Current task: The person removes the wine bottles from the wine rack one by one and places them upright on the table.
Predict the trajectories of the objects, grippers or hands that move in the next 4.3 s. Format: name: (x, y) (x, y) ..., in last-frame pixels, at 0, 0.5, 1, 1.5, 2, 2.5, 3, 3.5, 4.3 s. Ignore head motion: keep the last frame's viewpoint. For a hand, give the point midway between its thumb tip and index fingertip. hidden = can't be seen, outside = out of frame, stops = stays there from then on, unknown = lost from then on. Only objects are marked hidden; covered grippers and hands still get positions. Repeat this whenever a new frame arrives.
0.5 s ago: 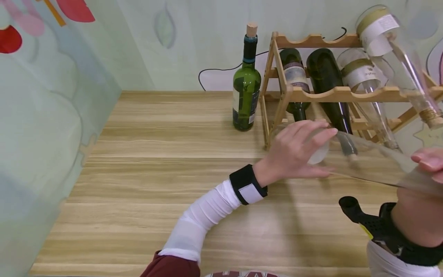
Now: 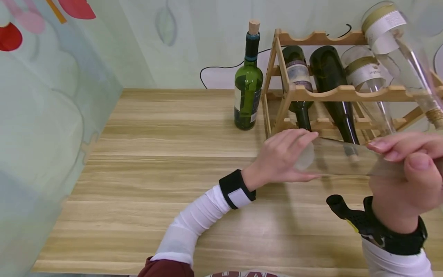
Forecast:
clear glass bottle with cork and white label: (345, 158) (335, 157) (326, 151) (314, 144) (301, 133) (288, 124) (281, 120) (271, 114) (263, 102)
left hand: (308, 157) (298, 160) (290, 162) (284, 159) (277, 153) (271, 147) (266, 144) (260, 138) (253, 126)
right hand: (397, 160) (364, 143) (330, 131) (314, 122) (284, 121) (273, 116) (266, 115) (256, 110) (252, 96)

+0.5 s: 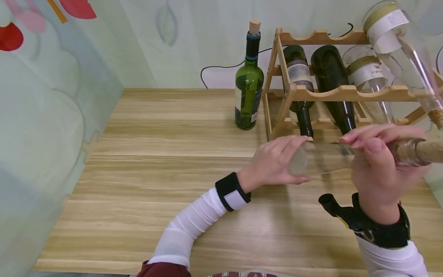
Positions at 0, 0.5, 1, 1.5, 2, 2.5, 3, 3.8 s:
clear glass bottle with cork and white label: (336, 158) (326, 152) (315, 145) (301, 133) (289, 124) (281, 120) (272, 113) (263, 102)
left hand: (299, 160) (290, 162) (284, 159) (278, 153) (272, 147) (267, 144) (260, 138) (254, 126)
right hand: (365, 143) (331, 131) (315, 122) (284, 121) (274, 116) (266, 115) (257, 110) (252, 96)

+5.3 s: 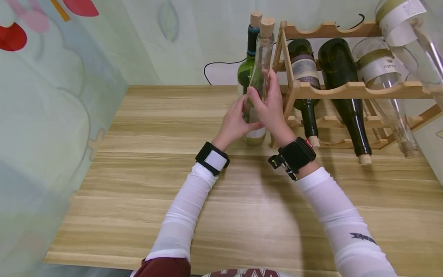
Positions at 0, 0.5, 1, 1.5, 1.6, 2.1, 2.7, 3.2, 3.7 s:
clear glass bottle with cork and white label: (259, 86) (257, 81) (255, 77) stops
left hand: (250, 110) (247, 108) (246, 104) (243, 100) (243, 100) (243, 99) (240, 97) (244, 98) (244, 97)
right hand: (248, 78) (246, 74) (246, 69) (245, 65) (245, 65) (245, 65) (247, 71) (245, 78) (268, 77)

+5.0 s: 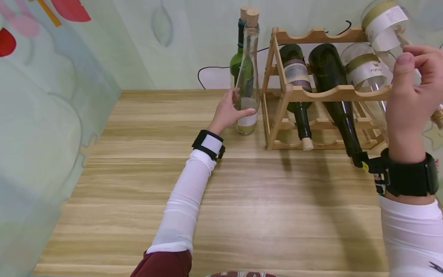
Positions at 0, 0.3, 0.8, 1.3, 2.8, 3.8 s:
left hand: (238, 100) (238, 100) (238, 100) (238, 100) (244, 87) (296, 89)
right hand: (391, 63) (410, 65) (424, 85) (416, 94) (413, 97) (417, 98)

